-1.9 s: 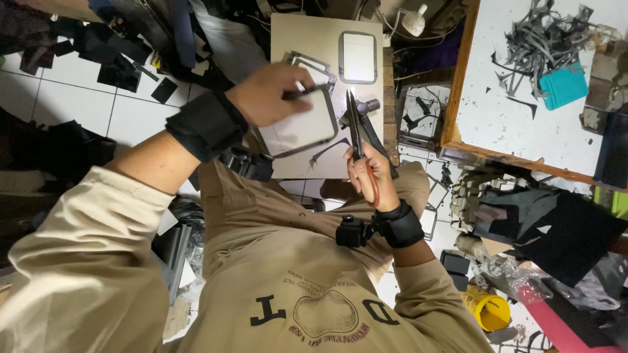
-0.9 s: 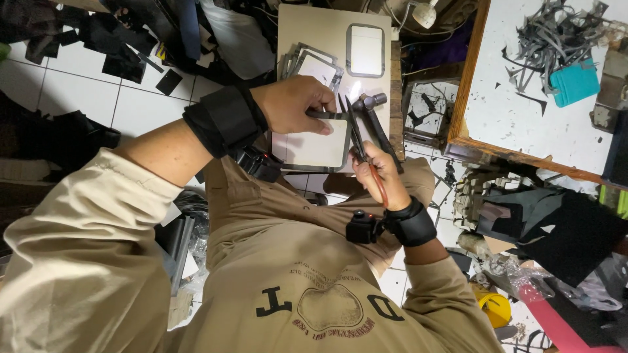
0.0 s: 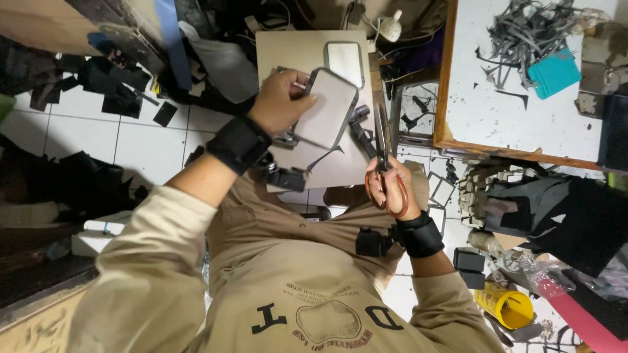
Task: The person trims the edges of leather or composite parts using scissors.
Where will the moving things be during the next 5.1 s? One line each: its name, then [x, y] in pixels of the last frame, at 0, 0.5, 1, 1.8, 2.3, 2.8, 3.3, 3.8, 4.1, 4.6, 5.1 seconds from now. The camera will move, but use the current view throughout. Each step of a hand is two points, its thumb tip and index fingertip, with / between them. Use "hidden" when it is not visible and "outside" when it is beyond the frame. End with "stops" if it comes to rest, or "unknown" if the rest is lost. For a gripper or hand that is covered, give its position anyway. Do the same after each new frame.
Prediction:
scissors with orange handles: [385, 165] [367, 162] [350, 180] [386, 165] [392, 159] [379, 163] [373, 152] [352, 142] [352, 142] [354, 148] [360, 157]
white panel with gray border: [325, 108] [339, 64] stops
white panel with gray border: [301, 91] [301, 91] [301, 91] [301, 91] [301, 91] [306, 93] [319, 111] [319, 132] [319, 134] [314, 137] [302, 137]
left hand: [317, 99]/[313, 89] [355, 145]/[350, 135] [325, 151]/[327, 150] [301, 98]/[291, 91] [306, 108]/[277, 76] [305, 108]/[272, 69] [312, 109]/[306, 105] [312, 131]/[313, 123] [313, 132]/[313, 124] [308, 133]/[310, 122] [305, 133]/[304, 124]
right hand: [395, 169]/[369, 169] [378, 166]/[353, 170] [367, 181]/[336, 190] [412, 166]/[367, 167] [410, 163]/[371, 162] [390, 164]/[361, 163] [380, 156]/[356, 148] [343, 151]/[344, 120] [343, 152]/[345, 123] [351, 157]/[338, 135] [362, 165]/[346, 163]

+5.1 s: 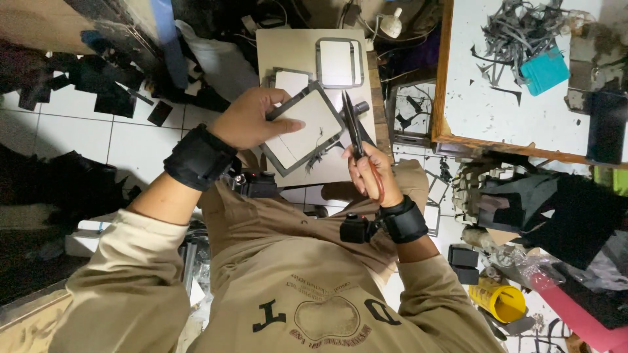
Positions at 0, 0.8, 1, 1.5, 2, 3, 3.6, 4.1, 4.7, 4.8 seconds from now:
scissors with orange handles: [358, 150] [351, 138] [349, 136] [352, 137] [352, 145] [353, 136] [349, 139] [354, 152] stops
white panel with gray border: [301, 128] [307, 108] [308, 109] [306, 109] [297, 98] [314, 126] [313, 128] [298, 122] [296, 123] [301, 130]
left hand: [303, 126]/[301, 117] [301, 121]/[302, 112] [301, 123]/[304, 113] [299, 123]/[300, 113] [291, 110]/[293, 100] [305, 122]/[309, 112] [304, 122]/[307, 114] [295, 113]/[299, 105] [294, 113]/[295, 108] [298, 120]/[299, 116]
right hand: [360, 158]/[344, 157] [351, 139]/[335, 125] [346, 142]/[338, 119] [347, 144]/[335, 122] [353, 150]/[337, 148] [354, 138]/[338, 121] [345, 145]/[339, 121] [358, 161]/[341, 160] stops

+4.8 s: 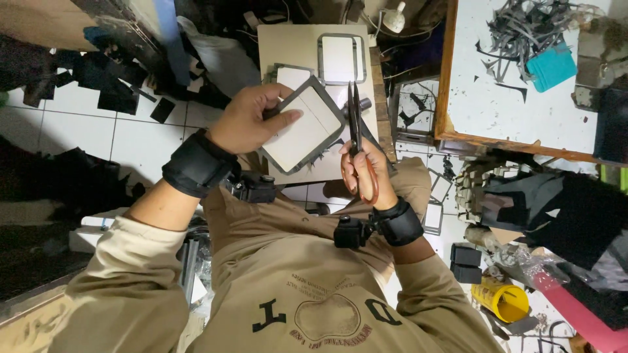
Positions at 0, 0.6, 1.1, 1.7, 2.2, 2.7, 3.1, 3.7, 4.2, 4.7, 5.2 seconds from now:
scissors with orange handles: [357, 146] [366, 131] [348, 142] [350, 145] [355, 156] [357, 154] [371, 137] [376, 146] [359, 166] [387, 167] [392, 171]
white panel with gray border: [302, 126] [315, 125] [303, 121] [302, 119] [295, 113] [292, 118] [297, 122] [348, 62] stops
left hand: [299, 115]/[300, 111] [307, 127]/[306, 110] [294, 118]/[295, 98] [294, 117]/[295, 99] [291, 109]/[295, 86] [288, 113]/[290, 92] [292, 117]/[295, 97] [365, 106]/[354, 76] [341, 123]/[340, 119] [328, 118]/[328, 120] [303, 88]/[293, 99]
right hand: [360, 154]/[342, 152] [346, 132]/[348, 122] [347, 151]/[333, 126] [349, 154]/[332, 134] [361, 167]/[342, 163] [360, 162]/[346, 163] [361, 141]/[354, 141] [381, 152]/[362, 156] [379, 166]/[340, 172] [411, 170]/[366, 172] [409, 175]/[373, 171]

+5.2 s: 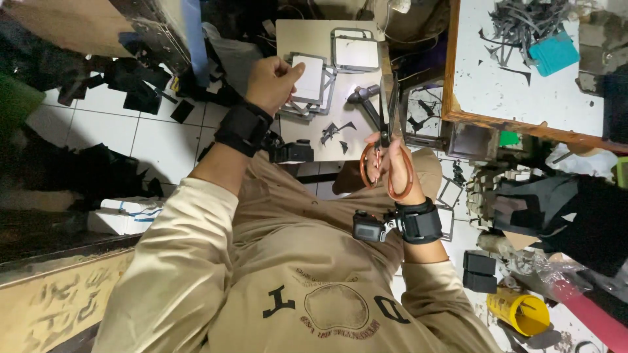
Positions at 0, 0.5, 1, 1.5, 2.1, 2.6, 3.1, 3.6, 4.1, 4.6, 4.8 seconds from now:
scissors with orange handles: [386, 138] [382, 141] [363, 121] [363, 111] [380, 100] [385, 100] [399, 108] [419, 109] [359, 110] stops
white panel with gray border: [307, 77] [307, 77] [307, 77] [307, 77] [326, 88] [344, 108] [358, 119] [371, 116] [327, 97] stops
left hand: [304, 66]/[295, 77] [303, 65]/[295, 73] [307, 84]/[285, 70] [306, 95]/[273, 68] [319, 94]/[303, 89] [337, 94]/[330, 66] [331, 83]/[328, 81] [343, 102]/[335, 101] [319, 89]/[318, 86] stops
right hand: [402, 140]/[369, 142] [393, 144]/[364, 142] [368, 118]/[348, 123] [366, 107]/[348, 115] [367, 101]/[366, 103] [357, 105]/[368, 93] [371, 114]/[382, 105] [387, 114]/[400, 103] [356, 115]/[346, 94] [350, 114]/[347, 91] [356, 114]/[346, 97]

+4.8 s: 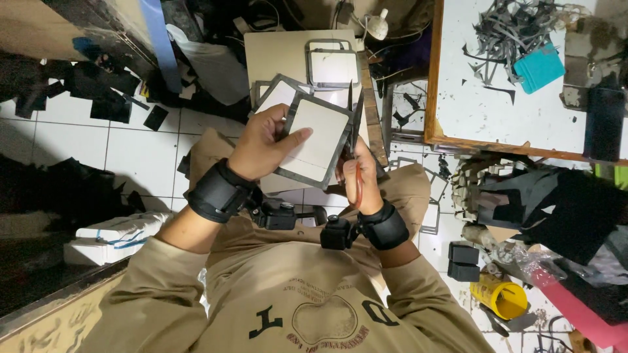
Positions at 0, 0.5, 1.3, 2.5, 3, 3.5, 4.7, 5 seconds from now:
scissors with orange handles: [352, 150] [358, 158] [352, 141] [348, 156] [350, 140] [341, 147] [342, 163] [338, 160]
white panel with gray border: [315, 139] [298, 138] [300, 114] [289, 104] [310, 134] [304, 138] [285, 122] [281, 119]
left hand: [308, 132]/[307, 125] [299, 128]/[296, 123] [282, 127]/[283, 118] [269, 107]/[268, 98] [305, 138]/[296, 117] [297, 141]/[294, 121] [275, 117]/[268, 98] [275, 110]/[257, 80]
right hand: [350, 157]/[338, 131] [355, 173]/[343, 164] [348, 143]/[339, 141] [348, 168]/[335, 164] [327, 147]/[330, 133] [334, 154]/[328, 133] [342, 172]/[331, 168] [338, 169]/[328, 171]

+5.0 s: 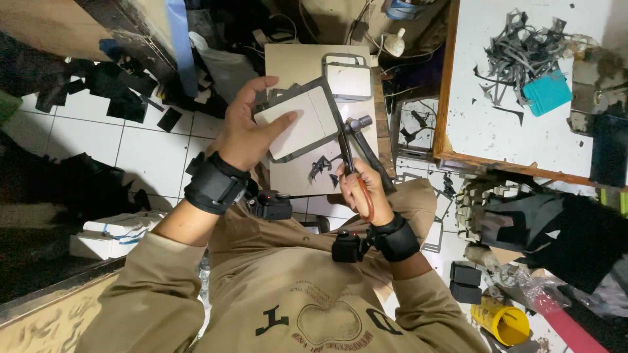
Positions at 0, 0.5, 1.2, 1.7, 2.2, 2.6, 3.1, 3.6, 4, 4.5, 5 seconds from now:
scissors with orange handles: [348, 165] [346, 170] [345, 168] [345, 168] [347, 167] [348, 161] [351, 163] [359, 175] [379, 167] [375, 176] [358, 182]
white panel with gray border: [297, 121] [298, 125] [303, 134] [303, 135] [304, 135] [310, 146] [303, 149] [296, 151] [311, 128] [343, 79] [343, 79]
left hand: [292, 112]/[277, 83] [295, 116]/[290, 98] [301, 127]/[297, 108] [302, 129]/[296, 109] [301, 128]/[296, 107] [309, 140]/[307, 123] [303, 141]/[303, 120] [301, 142]/[305, 122] [309, 120]/[306, 104] [358, 154]/[360, 127] [328, 136]/[328, 133]
right hand: [348, 174]/[338, 175] [354, 177]/[326, 173] [341, 174]/[327, 165] [340, 172]/[329, 169] [345, 172]/[329, 168] [342, 163]/[335, 144] [352, 171]/[340, 164] [355, 186]/[349, 181] [377, 175]/[362, 174] [382, 177]/[363, 179] [370, 185]/[340, 190]

